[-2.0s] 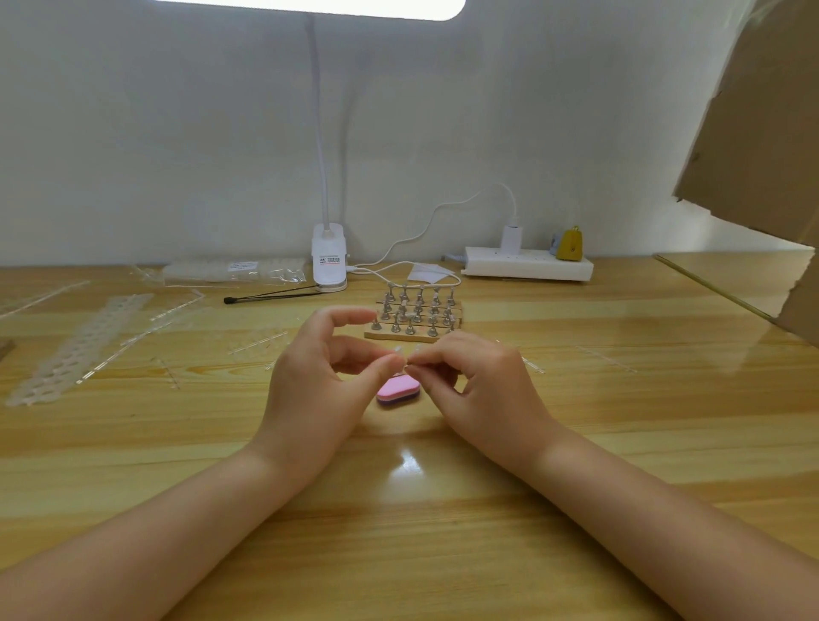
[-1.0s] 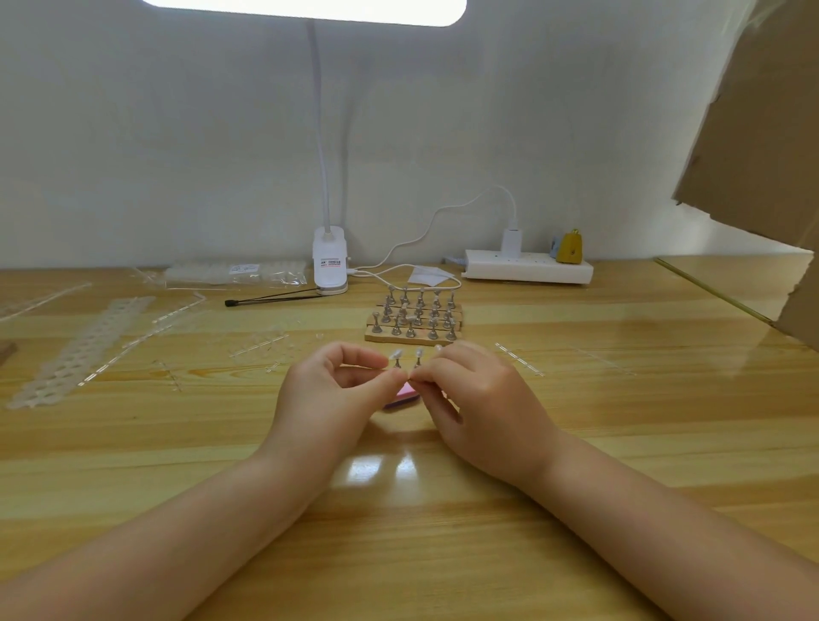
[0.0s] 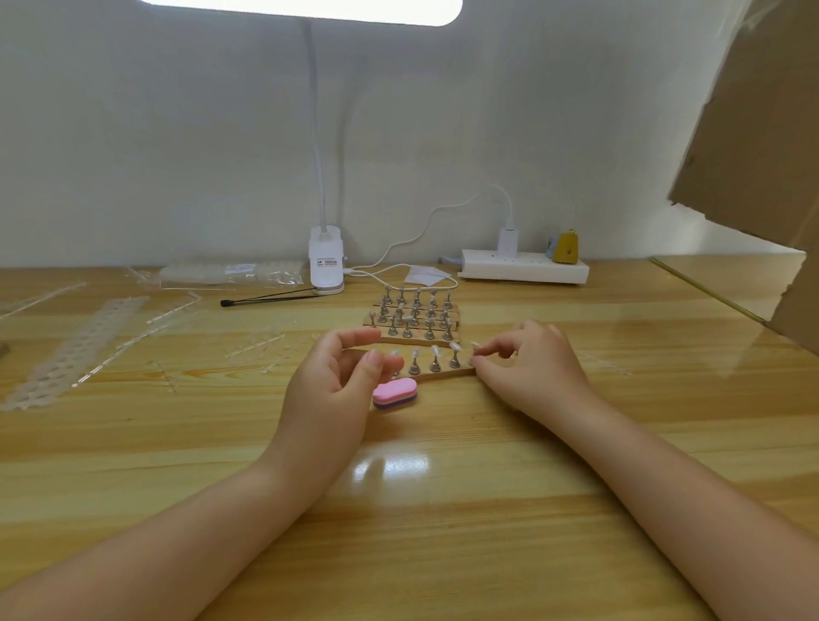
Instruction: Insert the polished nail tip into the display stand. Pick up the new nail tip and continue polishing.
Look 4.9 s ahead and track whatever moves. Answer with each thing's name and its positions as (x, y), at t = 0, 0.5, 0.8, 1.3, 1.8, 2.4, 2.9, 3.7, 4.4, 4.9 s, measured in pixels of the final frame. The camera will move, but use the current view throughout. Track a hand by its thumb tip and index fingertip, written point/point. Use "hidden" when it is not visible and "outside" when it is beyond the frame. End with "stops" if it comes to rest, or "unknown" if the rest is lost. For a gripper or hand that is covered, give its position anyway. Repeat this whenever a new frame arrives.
wooden display strip with mounted nail tips: (434, 371) (427, 373) (472, 296) (754, 303) (760, 308) hidden hidden hidden hidden hidden
clear plastic rack of nail tips: (271, 368) (271, 368) (271, 368) (271, 368) (271, 368) (271, 368) (271, 368) hidden hidden (286, 291)
frosted nail tip: (394, 351) (389, 341) (441, 266) hidden hidden hidden hidden hidden hidden hidden
left hand: (373, 351)/(382, 333) (371, 351)/(379, 330) (425, 373)/(436, 337) (550, 352)/(551, 338) (542, 365)/(547, 351) (541, 372)/(548, 357) (497, 331)/(502, 302) (299, 344)/(289, 331) (285, 338)/(282, 353) (259, 281)/(269, 283)
right hand: (469, 350)/(470, 348) (458, 389)/(479, 382) (504, 316)/(534, 319) (748, 319)/(785, 336) (725, 322)/(763, 353) (720, 318)/(734, 336) (570, 364)/(614, 390) (495, 349)/(502, 354) (487, 342)/(494, 343) (473, 349)/(470, 347)

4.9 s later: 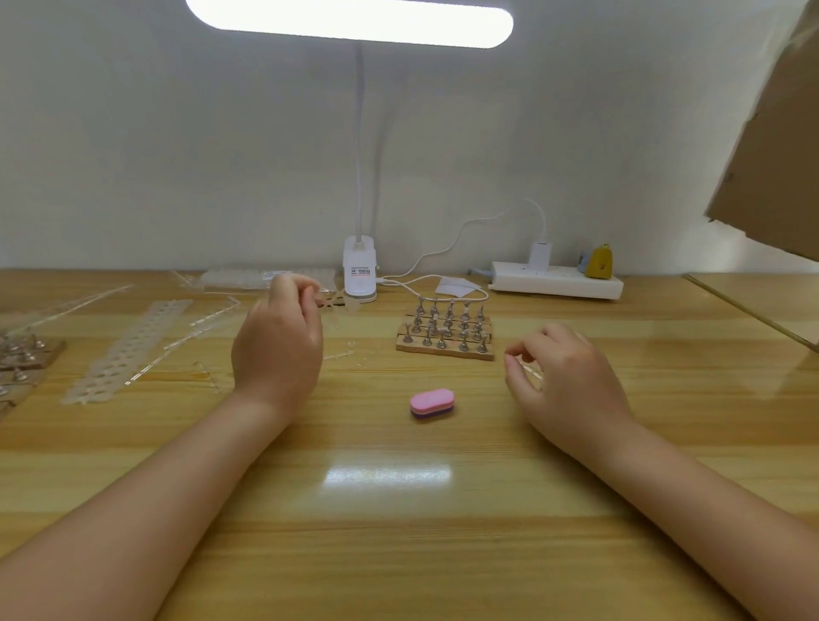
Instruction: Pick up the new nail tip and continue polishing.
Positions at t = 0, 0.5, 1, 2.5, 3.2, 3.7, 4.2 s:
wooden display strip with bare metal pegs: (444, 348) (446, 350) (444, 358) (462, 382) stops
clear plastic rack of nail tips: (328, 300) (403, 364) (437, 417) (440, 370) (438, 377) (431, 392) (424, 409)
left hand: (304, 289)/(312, 291) (373, 334)/(389, 340) (436, 368)/(437, 365) (434, 358)/(439, 352) (453, 369)/(445, 352) (442, 366)/(445, 361) (437, 386)/(451, 392)
right hand: (510, 363)/(507, 360) (478, 357)/(483, 343) (479, 359)/(484, 350) (459, 364)/(449, 369) (456, 365)/(450, 378) (456, 373)/(456, 383) (463, 382)/(451, 391)

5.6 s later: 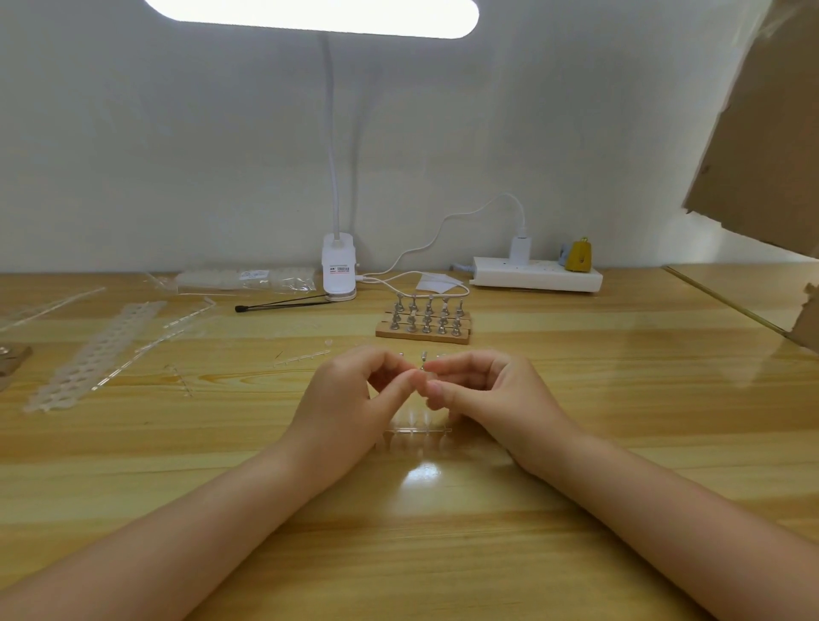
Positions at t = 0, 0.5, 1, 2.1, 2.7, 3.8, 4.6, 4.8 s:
pink and purple nail buffer: hidden (350, 370) (414, 363) (416, 358) (414, 369) (439, 371) (439, 375) (435, 368)
clear nail tip: (421, 376) (430, 359) (435, 367) (440, 360) (441, 359) hidden hidden hidden
left hand: (422, 377)/(425, 380) (359, 360)/(363, 331) (419, 365)/(424, 346) (421, 362)/(427, 335) (420, 367)/(422, 347) (431, 369)/(446, 341) (427, 373)/(448, 341) (430, 374)/(447, 334)
right hand: (423, 389)/(422, 367) (435, 369)/(432, 372) (438, 370)/(432, 378) (445, 364)/(443, 374) (448, 362)/(446, 368) (442, 369)/(443, 376) (441, 370)/(443, 376) (443, 368)/(436, 372)

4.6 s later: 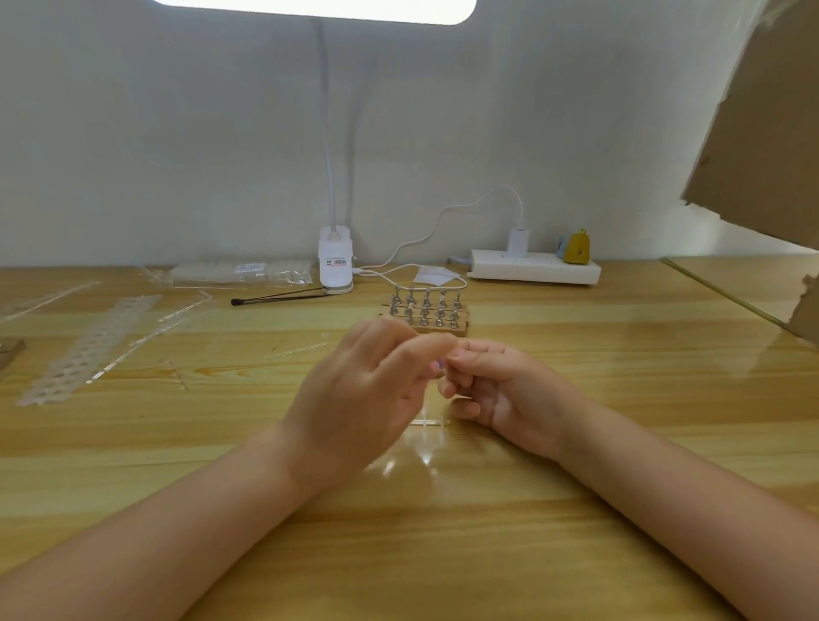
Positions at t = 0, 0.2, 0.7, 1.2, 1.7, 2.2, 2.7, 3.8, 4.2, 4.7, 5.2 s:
pink and purple nail buffer: (435, 366) (431, 359) (415, 361) (438, 365) (434, 367) (451, 384) hidden (443, 371) (424, 357) (435, 361) hidden
clear nail tip: hidden hidden (438, 351) (440, 357) (442, 363) hidden hidden hidden (440, 370) (446, 371) hidden
left hand: (423, 365)/(445, 332) (426, 365)/(443, 324) (417, 361)/(427, 327) (433, 368)/(447, 327) (416, 361)/(442, 331) (438, 369)/(459, 353) (435, 377)/(472, 359) (427, 363)/(447, 337) (414, 356)/(437, 327) (427, 361)/(447, 333) (425, 372)/(455, 350)
right hand: (438, 362)/(440, 367) (440, 359)/(432, 364) (444, 355)/(437, 358) (433, 367)/(435, 368) (437, 361)/(437, 371) (437, 370)/(435, 382) (433, 380)/(440, 390) (425, 374)/(445, 386) (428, 370)/(451, 386) (430, 370)/(454, 386) (429, 349)/(438, 373)

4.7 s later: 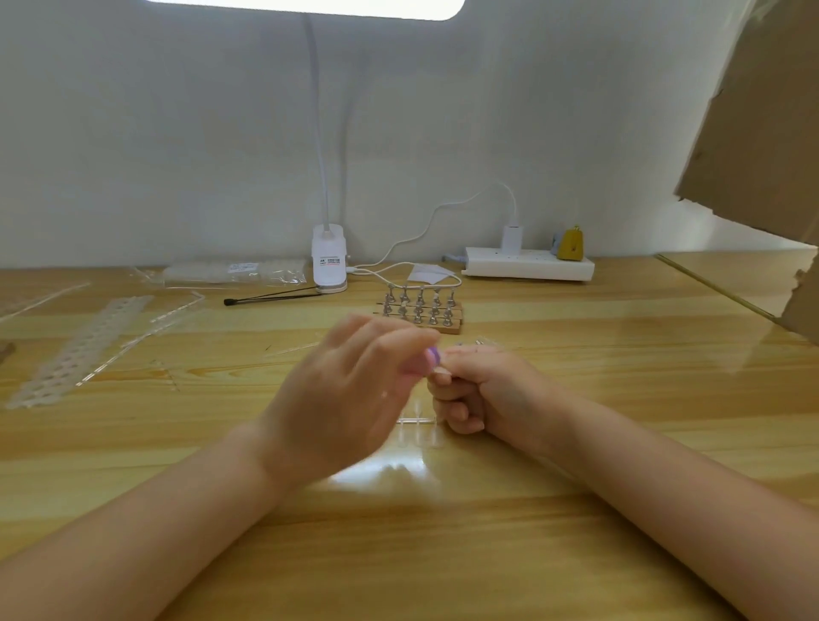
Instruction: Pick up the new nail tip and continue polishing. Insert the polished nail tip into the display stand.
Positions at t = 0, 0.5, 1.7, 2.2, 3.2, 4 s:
pink and purple nail buffer: (427, 359) hidden (428, 353) (345, 359) hidden hidden
clear nail tip: (439, 369) hidden hidden hidden (405, 370) (394, 372)
left hand: (419, 359)/(439, 330) (418, 370)/(447, 348) (421, 359)/(434, 328) (346, 345)/(340, 303) (424, 386)/(411, 317) (436, 395)/(420, 323)
right hand: (423, 368)/(447, 383) (422, 346)/(431, 371) (427, 350)/(432, 367) (435, 335)/(434, 363) (409, 377)/(404, 379) (406, 382)/(398, 388)

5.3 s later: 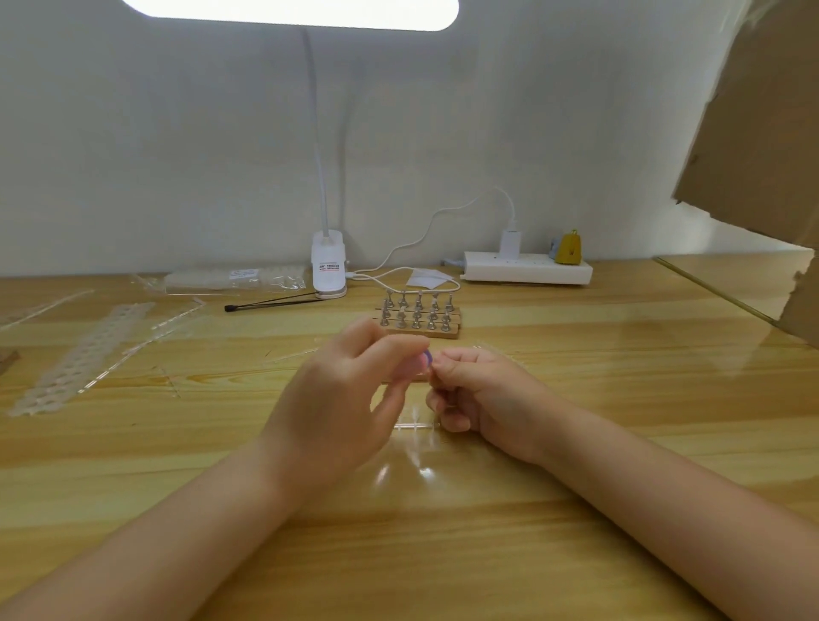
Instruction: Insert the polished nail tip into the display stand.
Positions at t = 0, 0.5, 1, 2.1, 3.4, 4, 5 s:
pink and purple nail buffer: (421, 360) (408, 353) (428, 371) (387, 347) (415, 363) (435, 362) (437, 364)
left hand: (406, 372)/(420, 342) (391, 365)/(413, 333) (397, 376)/(422, 349) (363, 363)/(384, 326) (411, 374)/(424, 340) (413, 364)/(436, 333) (401, 360)/(445, 343)

